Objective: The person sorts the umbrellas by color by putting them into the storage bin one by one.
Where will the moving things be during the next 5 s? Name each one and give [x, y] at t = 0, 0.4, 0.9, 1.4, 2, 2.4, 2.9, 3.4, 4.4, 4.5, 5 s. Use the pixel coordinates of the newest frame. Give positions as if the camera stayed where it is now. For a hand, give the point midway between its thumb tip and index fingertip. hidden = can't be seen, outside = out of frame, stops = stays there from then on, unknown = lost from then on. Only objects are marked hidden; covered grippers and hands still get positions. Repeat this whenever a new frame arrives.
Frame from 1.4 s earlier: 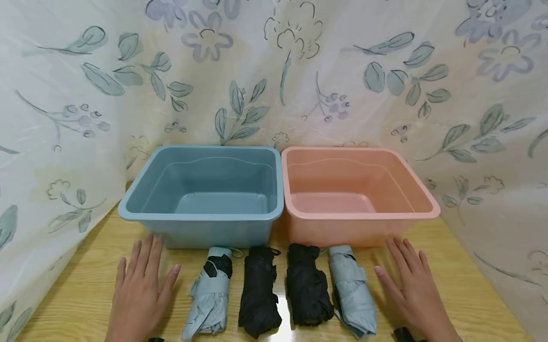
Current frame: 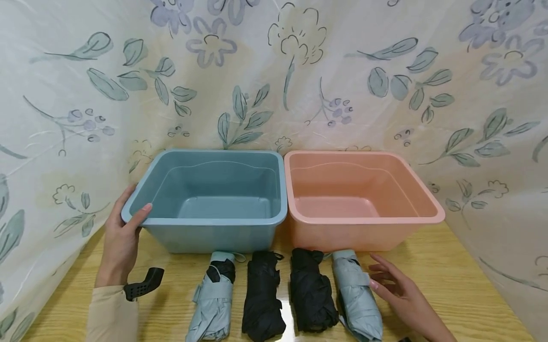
light blue folded umbrella: [357, 294] [355, 295] [350, 295] [378, 292] [348, 280] [265, 206] [200, 171] [188, 194] [174, 200] [174, 200] [182, 207]
right hand: [374, 268] [354, 279] [340, 278] [373, 270] [343, 259] [255, 190] [189, 155] [180, 177] [165, 191] stops

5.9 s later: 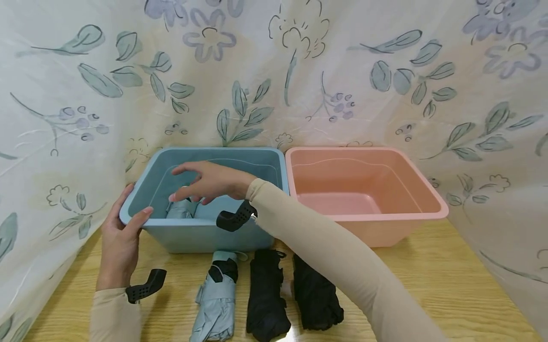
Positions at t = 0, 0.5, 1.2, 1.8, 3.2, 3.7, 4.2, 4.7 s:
right hand: [172, 185] [222, 202] [315, 263] [333, 263] [308, 282] [307, 284] [306, 281] [306, 279]

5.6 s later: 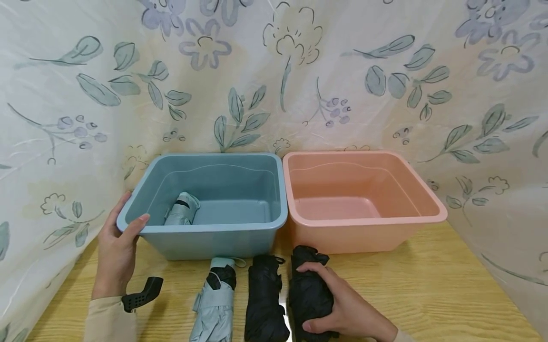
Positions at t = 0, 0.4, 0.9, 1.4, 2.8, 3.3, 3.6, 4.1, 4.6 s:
black folded umbrella: [312, 295] [320, 295] [348, 257] [336, 178] [309, 202] [303, 206] stops
right hand: [302, 293] [316, 291] [345, 248] [325, 172] [294, 193] [292, 192] [293, 186] [307, 178] [325, 193]

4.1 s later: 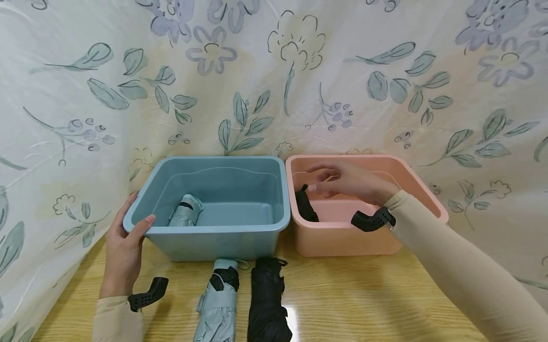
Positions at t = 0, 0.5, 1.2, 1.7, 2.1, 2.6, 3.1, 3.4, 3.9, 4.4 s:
right hand: [310, 180] [328, 195] [304, 265] [273, 286] [257, 290] [256, 292] [254, 294] [254, 294] [260, 291] [272, 285]

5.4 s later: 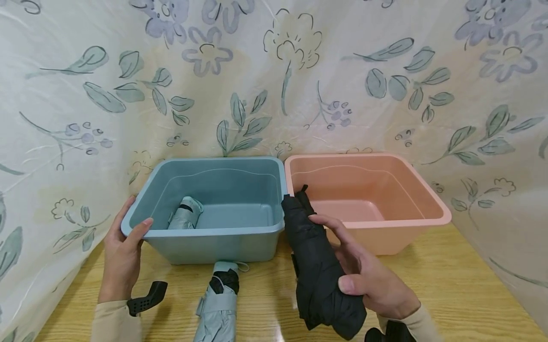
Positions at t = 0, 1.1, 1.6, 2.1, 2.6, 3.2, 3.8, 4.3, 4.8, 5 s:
black folded umbrella: [319, 268] [342, 173] [329, 178] [328, 191] [325, 199] [320, 203] [323, 207] stops
right hand: [326, 242] [337, 159] [322, 172] [322, 190] [318, 200] [314, 206] [316, 207] [315, 201] [320, 196] [322, 193]

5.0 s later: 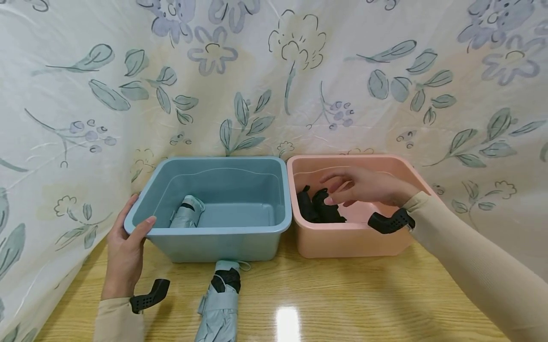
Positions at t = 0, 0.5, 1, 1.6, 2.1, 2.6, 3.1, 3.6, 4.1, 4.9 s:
light blue folded umbrella: [220, 304] [220, 304] [220, 304] [220, 304] [220, 303] [220, 304] [215, 304] [216, 305] [222, 303] [224, 286]
right hand: [325, 192] [321, 199] [294, 242] [238, 282] [217, 289] [214, 296] [205, 297] [207, 299] [213, 296] [212, 273]

